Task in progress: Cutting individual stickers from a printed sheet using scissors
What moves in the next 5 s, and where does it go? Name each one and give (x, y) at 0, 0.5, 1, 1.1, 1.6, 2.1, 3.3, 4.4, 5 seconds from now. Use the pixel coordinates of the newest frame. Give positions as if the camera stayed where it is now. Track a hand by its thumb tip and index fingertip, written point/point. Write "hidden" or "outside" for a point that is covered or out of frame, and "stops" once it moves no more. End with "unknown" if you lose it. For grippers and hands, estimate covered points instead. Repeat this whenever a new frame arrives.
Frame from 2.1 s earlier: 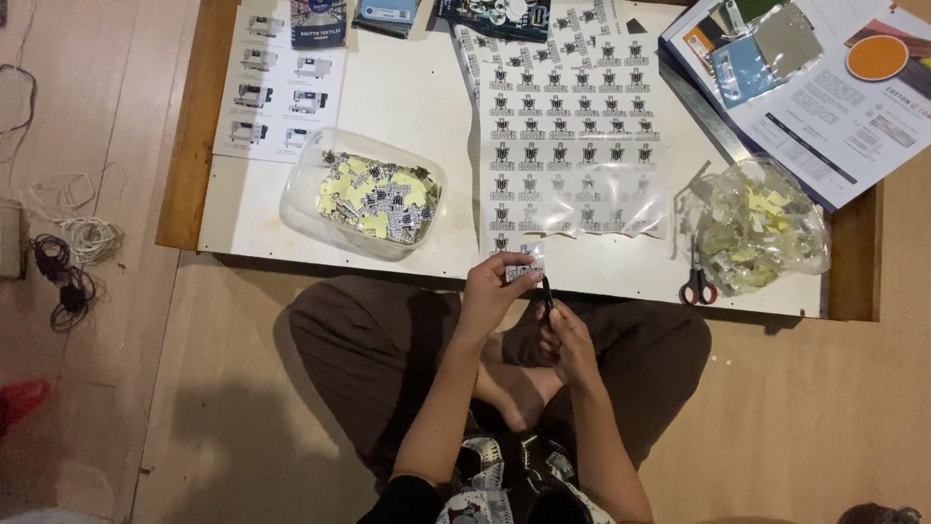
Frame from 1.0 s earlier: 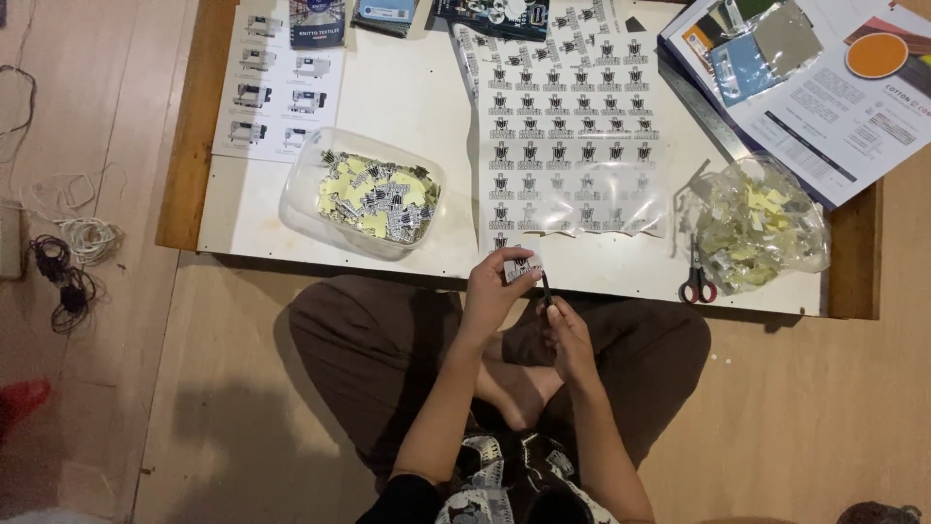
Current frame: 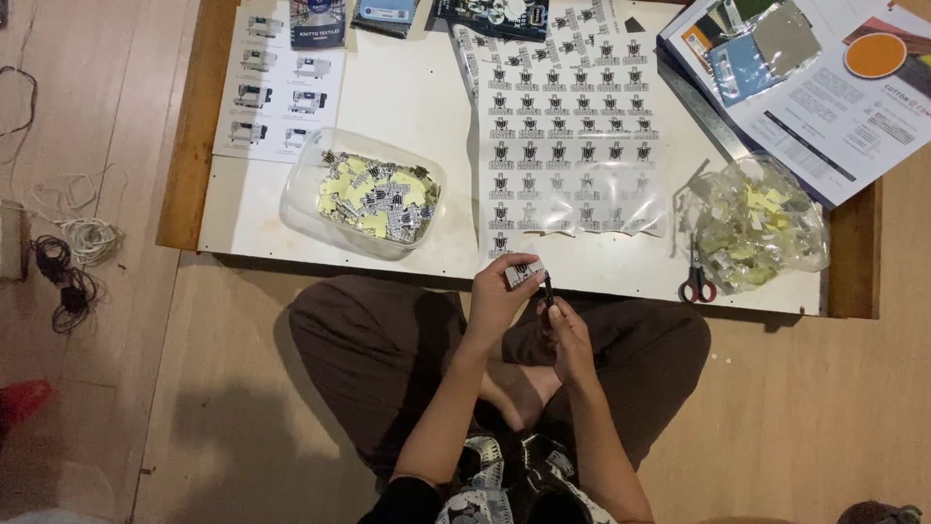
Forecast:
small printed sticker piece: (525, 272) (526, 269) (521, 263) (524, 259) (540, 249) (524, 239) (527, 243) (546, 254) (556, 261)
left hand: (544, 283)/(536, 264) (543, 279)/(539, 258) (537, 279)/(540, 245) (536, 274)/(535, 241) (532, 256)/(522, 243) (517, 256)/(512, 242) (522, 265)/(515, 243) (539, 272)/(534, 258) (553, 286)/(544, 266)

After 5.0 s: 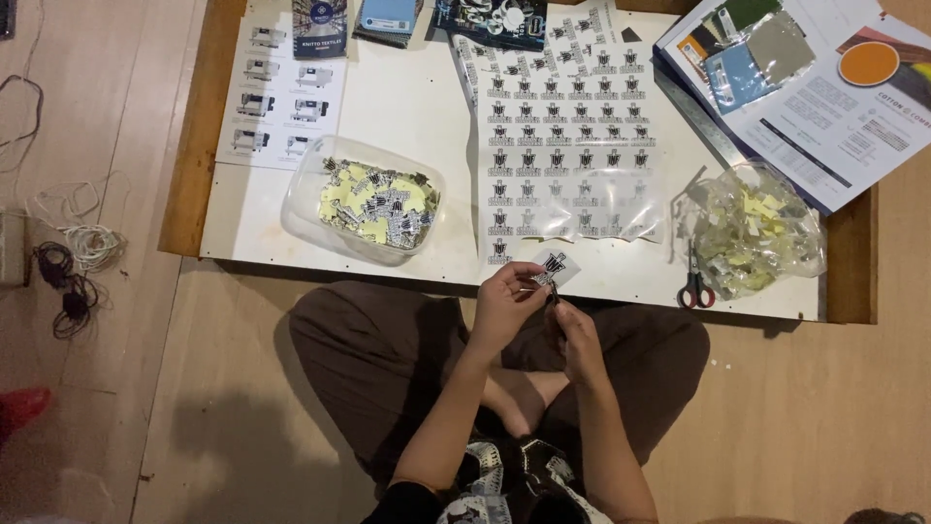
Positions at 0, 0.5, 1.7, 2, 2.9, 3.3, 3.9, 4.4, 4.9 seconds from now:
black thread snips: (554, 298) (555, 299) (561, 296) (560, 295) (564, 296) (559, 296) (568, 295) stops
small printed sticker piece: (554, 266) (555, 267) (554, 267) (557, 269) (560, 271) (559, 271) (551, 279) stops
right hand: (561, 304)/(550, 331) (562, 309)/(541, 316) (565, 307)/(543, 316) (566, 304)/(545, 325) (571, 302)/(548, 322) (563, 301)/(536, 311) (573, 304)/(557, 328) (575, 304)/(550, 310) (573, 305)/(548, 312)

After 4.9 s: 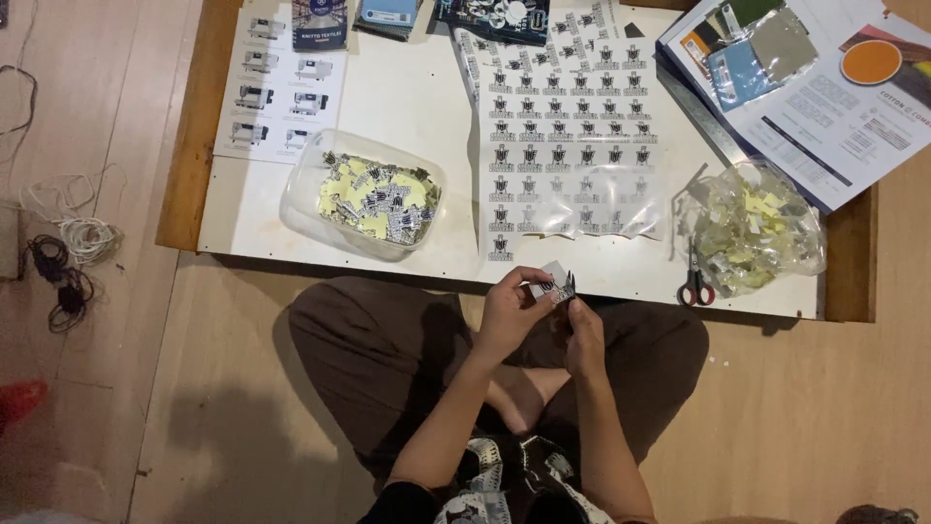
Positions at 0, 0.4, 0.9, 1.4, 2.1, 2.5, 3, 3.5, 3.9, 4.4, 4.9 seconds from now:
black thread snips: (570, 290) (565, 294) (599, 261) (559, 252) (551, 263) (540, 265) (542, 264) (549, 251) (540, 251) (566, 262) (557, 278)
small printed sticker piece: (551, 282) (546, 283) (516, 261) (538, 260) (561, 263) hidden hidden hidden (547, 247) (535, 254) (526, 252)
red-handled scissors: (695, 281) (695, 281) (695, 281) (695, 281) (695, 281) (696, 268) (638, 239) (618, 212) (557, 272) hidden hidden
large printed sticker sheet: (569, 156) (569, 156) (569, 156) (569, 156) (569, 156) (569, 156) (564, 141) (562, 117) (558, 124) stops
left hand: (555, 299)/(549, 285) (547, 297)/(544, 279) (514, 271)/(519, 258) (536, 264)/(544, 246) (558, 251)/(562, 254) (546, 254)/(549, 252) (547, 253)/(551, 250) (554, 239)/(556, 238) (543, 244)/(549, 241) (531, 249)/(540, 238) (533, 258)/(534, 233)
right hand: (575, 302)/(549, 309) (567, 303)/(550, 324) (595, 271)/(603, 258) (562, 267)/(564, 247) (575, 272)/(570, 265) (681, 283)/(704, 275) (625, 237)/(634, 241) (605, 206)/(604, 193) (546, 275)/(549, 255) (560, 276)/(553, 271) (569, 276)/(541, 287)

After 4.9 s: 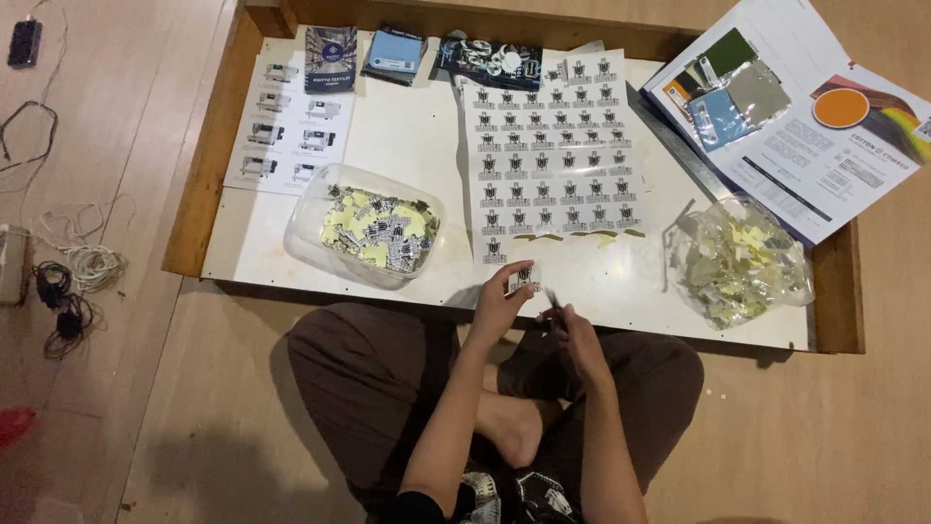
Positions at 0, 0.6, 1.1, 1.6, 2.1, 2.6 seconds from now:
small printed sticker piece: (524, 279) (528, 286) (531, 289) (529, 290) (538, 290) (539, 290)
left hand: (531, 285)/(531, 262) (536, 294)/(538, 269) (538, 298)/(544, 273) (540, 299)/(538, 270) (548, 301)/(538, 278) (551, 300)/(540, 277)
right hand: (566, 303)/(539, 315) (555, 305)/(544, 333) stops

